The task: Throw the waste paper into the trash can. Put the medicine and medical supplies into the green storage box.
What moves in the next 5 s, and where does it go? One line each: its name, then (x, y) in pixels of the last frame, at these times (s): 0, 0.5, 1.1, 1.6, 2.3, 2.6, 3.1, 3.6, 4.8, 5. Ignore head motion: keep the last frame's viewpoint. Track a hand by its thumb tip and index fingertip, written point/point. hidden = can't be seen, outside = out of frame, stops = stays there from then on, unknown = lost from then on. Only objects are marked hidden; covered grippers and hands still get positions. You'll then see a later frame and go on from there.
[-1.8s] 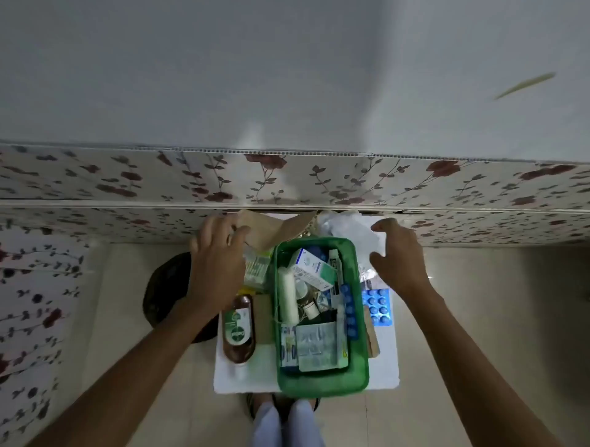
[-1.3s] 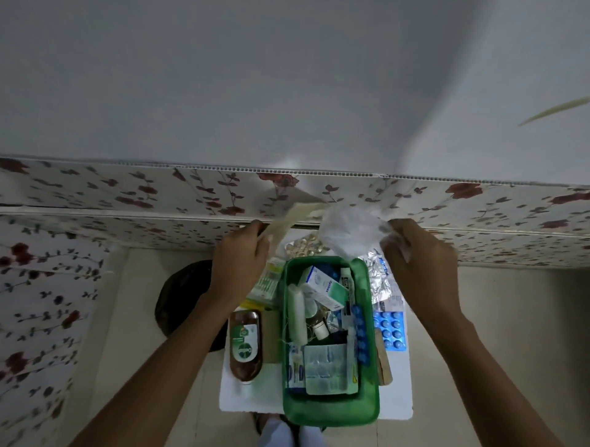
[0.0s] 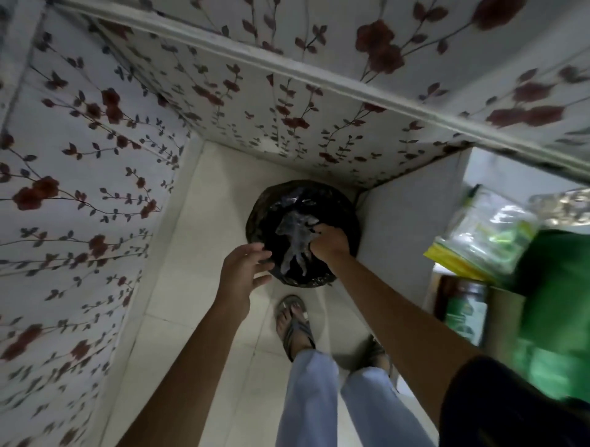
crumpled translucent white wrapper: (297, 240) (309, 243) stops
brown antiseptic bottle: (464, 313) (464, 313) (455, 321) (448, 327) outside outside outside outside stops
tan bandage roll: (502, 327) (502, 327) (502, 327) outside outside outside outside outside outside outside
cotton swab packet: (486, 235) (486, 235) (486, 235) (486, 235) (486, 235) (486, 235) (486, 235) (486, 235) (526, 247) (536, 244)
left hand: (265, 254)/(267, 247) (429, 310)/(435, 299) (488, 351)/(425, 324) (457, 338)/(446, 324) outside outside outside outside (534, 263)/(496, 242) (535, 258)/(501, 234)
right hand: (313, 237)/(315, 235) outside outside (508, 338)/(497, 308) outside outside outside outside outside outside

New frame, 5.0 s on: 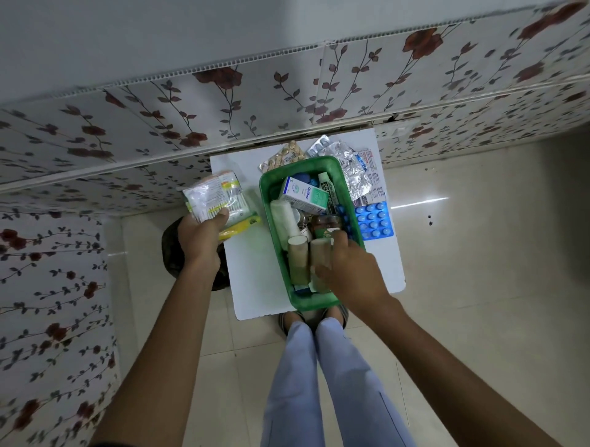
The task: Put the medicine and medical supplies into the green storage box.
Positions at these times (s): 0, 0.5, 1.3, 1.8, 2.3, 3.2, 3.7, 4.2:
tan bandage roll: (321, 264) (316, 276) (316, 276) (316, 276) (316, 276) (316, 276) hidden hidden
cotton swab packet: (220, 205) (274, 200) (308, 189) stops
gold pill blister strip: (283, 156) (283, 156) (283, 156) (284, 159) (274, 154) (238, 182) (261, 184) (311, 205)
bunch of silver blister strips: (355, 170) (355, 170) (355, 170) (344, 158) (356, 140) (310, 232) (299, 254) (309, 262)
left hand: (229, 211)/(218, 205) (269, 210)/(269, 194) (298, 227)/(305, 206) (271, 161)/(263, 152) (260, 163)/(257, 161) (228, 198)/(226, 191) (246, 198)/(244, 190) (295, 217)/(291, 204)
right hand: (320, 259)/(331, 228) (325, 196)/(326, 184) (335, 209)/(318, 200) (338, 169)/(375, 156) (366, 143)/(377, 139) (327, 233)/(329, 220) (312, 275)/(311, 235) (368, 240)/(358, 230)

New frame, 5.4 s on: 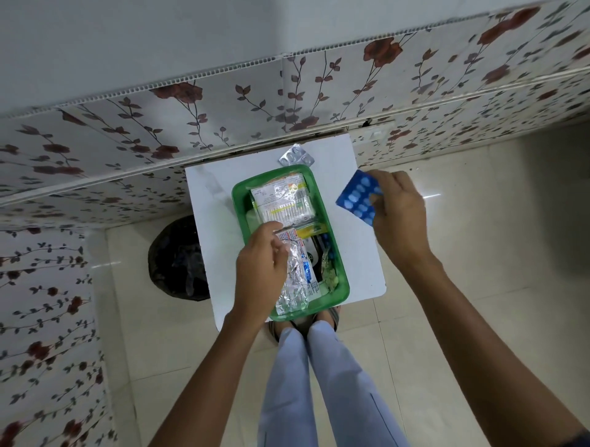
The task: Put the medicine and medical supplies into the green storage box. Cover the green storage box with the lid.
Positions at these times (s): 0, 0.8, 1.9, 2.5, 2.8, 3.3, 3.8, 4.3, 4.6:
cotton swab packet: (285, 205) (285, 205) (285, 205) (285, 205) (271, 207) (267, 211) (212, 210) stops
blue pill blister pack: (360, 196) (302, 280) (302, 280) (302, 280) (302, 280) (302, 280) (297, 271) (266, 262) (266, 262)
small silver blister strip: (296, 157) (293, 156) (251, 214) (252, 229) (248, 222) stops
green storage box: (290, 241) (290, 243) (290, 243) (290, 244) (291, 243) (290, 244) (288, 244) (239, 235) (242, 244)
green lid with yellow label: hidden hidden hidden hidden hidden hidden hidden (311, 241) (313, 219)
left hand: (285, 244)/(281, 225) (237, 199)/(236, 182) (241, 224)/(244, 206) (243, 224)/(240, 207) (246, 230)/(239, 205) (248, 241)/(238, 207) (254, 252)/(251, 217) (198, 259)/(196, 227) (204, 264)/(199, 228)
right hand: (384, 203)/(373, 174) (300, 163)/(304, 137) (268, 219)/(256, 197) (275, 226)/(251, 221) (292, 224)/(288, 194) (292, 217)/(288, 195) (291, 296)/(282, 250) (310, 238)/(326, 224) (328, 206)/(332, 197)

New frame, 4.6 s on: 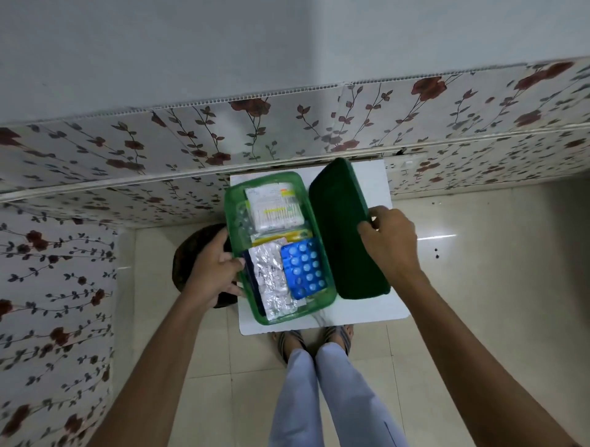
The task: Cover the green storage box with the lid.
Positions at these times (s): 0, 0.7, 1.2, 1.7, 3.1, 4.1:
green storage box: (280, 247) (298, 271) (310, 252) (311, 252) (328, 253) (323, 244)
green lid with yellow label: (348, 230) (321, 242) (312, 244) (311, 243) (327, 247) (322, 238)
left hand: (243, 261)/(242, 227) (283, 234)/(269, 217) (286, 231)/(283, 218) (286, 235)/(286, 237) (285, 192)/(282, 199) (300, 283)/(288, 284)
right hand: (365, 220)/(368, 212) (317, 248)/(344, 198) (315, 245)/(348, 204) (317, 245)/(349, 202) (342, 171)/(344, 185) (355, 289)/(366, 278)

